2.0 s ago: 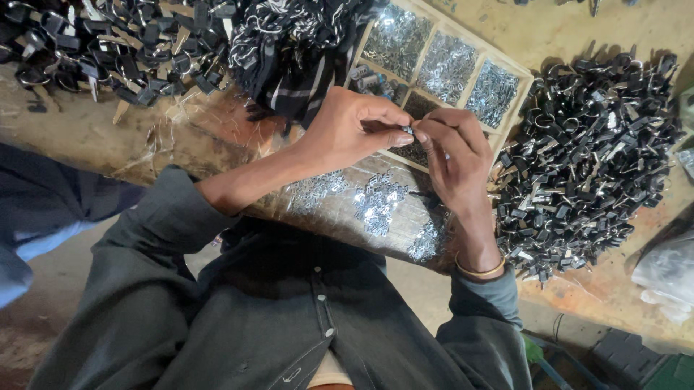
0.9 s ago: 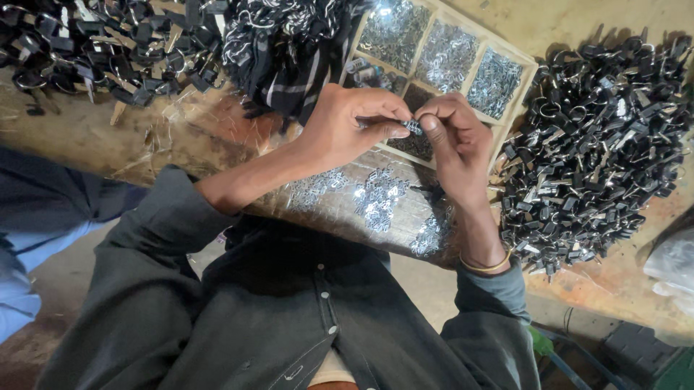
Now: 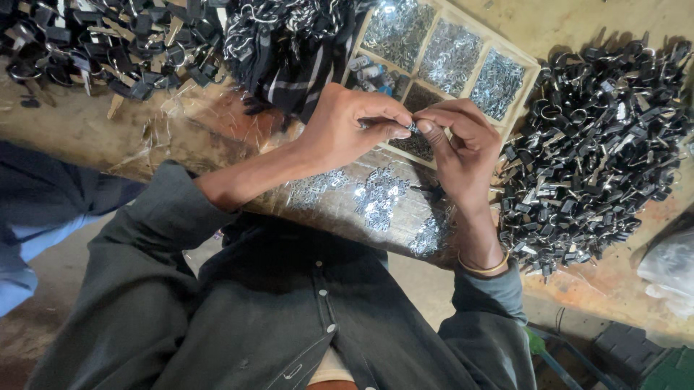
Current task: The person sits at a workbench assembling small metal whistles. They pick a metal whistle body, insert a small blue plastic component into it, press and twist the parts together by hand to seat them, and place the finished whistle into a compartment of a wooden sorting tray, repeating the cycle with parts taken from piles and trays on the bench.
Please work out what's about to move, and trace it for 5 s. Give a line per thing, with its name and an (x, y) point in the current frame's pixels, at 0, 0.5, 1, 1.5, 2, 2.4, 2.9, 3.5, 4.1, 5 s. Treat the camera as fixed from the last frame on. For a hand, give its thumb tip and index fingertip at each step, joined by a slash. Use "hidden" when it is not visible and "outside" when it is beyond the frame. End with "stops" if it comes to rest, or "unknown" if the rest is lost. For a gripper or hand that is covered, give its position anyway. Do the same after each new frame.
right hand: (418, 123)/(421, 114) (415, 126)/(418, 115) (419, 132)/(421, 117) (423, 134)/(421, 122) (421, 134)/(424, 123) (427, 125)/(429, 117) (423, 127)/(424, 113) (434, 118)/(436, 114) (423, 128)/(424, 116) (435, 117)/(439, 112)

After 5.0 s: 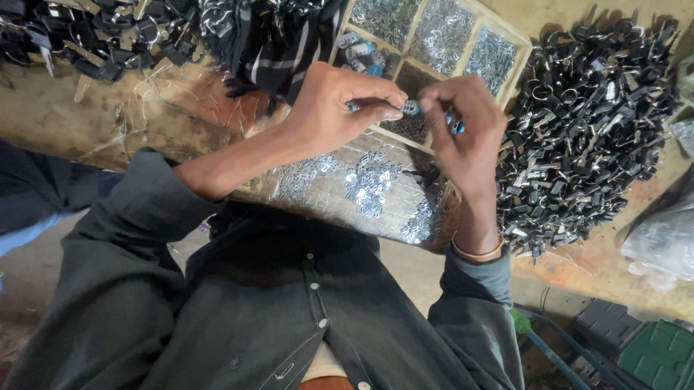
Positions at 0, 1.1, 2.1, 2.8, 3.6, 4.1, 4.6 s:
small metal cylinder with blue end: (410, 107) (407, 103) (409, 99) (340, 219) stops
left hand: (394, 113)/(400, 98) (391, 108)/(400, 94) (394, 103)/(401, 87) (326, 227)/(331, 212) (332, 232)/(336, 223) (328, 228)/(329, 215) (330, 228)/(329, 214)
right hand: (427, 98)/(431, 92) (413, 100)/(420, 97) (426, 167)/(434, 156) (366, 234)/(371, 229) (349, 236)/(354, 231) (374, 240)/(404, 220) (367, 241)/(372, 238)

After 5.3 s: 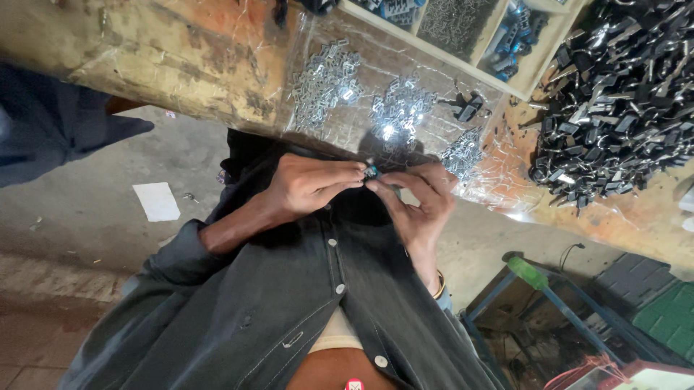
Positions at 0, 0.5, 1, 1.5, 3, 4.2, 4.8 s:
small metal cylinder with blue end: (369, 171) (358, 156) (361, 156) (310, 134) (350, 152) (372, 169) (362, 155)
left hand: (354, 184)/(356, 172) (347, 166)/(346, 151) (348, 166)/(349, 151) (301, 148)/(296, 136) (340, 164)/(339, 148) (358, 180)/(359, 168) (352, 165)/(352, 150)
right hand: (372, 181)/(389, 174) (384, 177)/(390, 171) (367, 168)/(379, 158) (337, 168)/(336, 148) (369, 170)/(369, 163) (403, 182)/(409, 162) (385, 178)/(389, 173)

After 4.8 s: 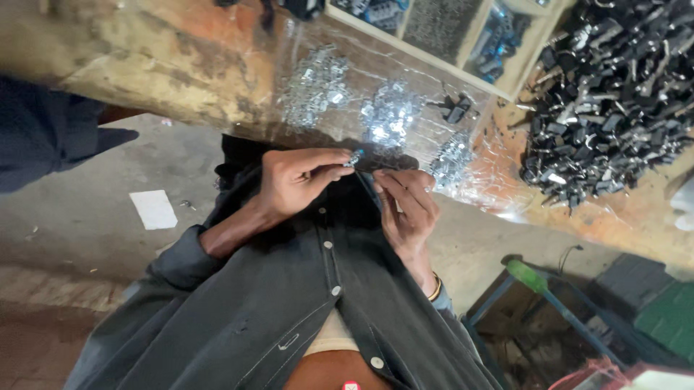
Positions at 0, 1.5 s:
black-headed keys on a ring: (455, 108) (400, 157)
left hand: (344, 169)/(343, 153) (356, 157)/(361, 143)
right hand: (376, 181)/(380, 176) (394, 165)/(403, 150)

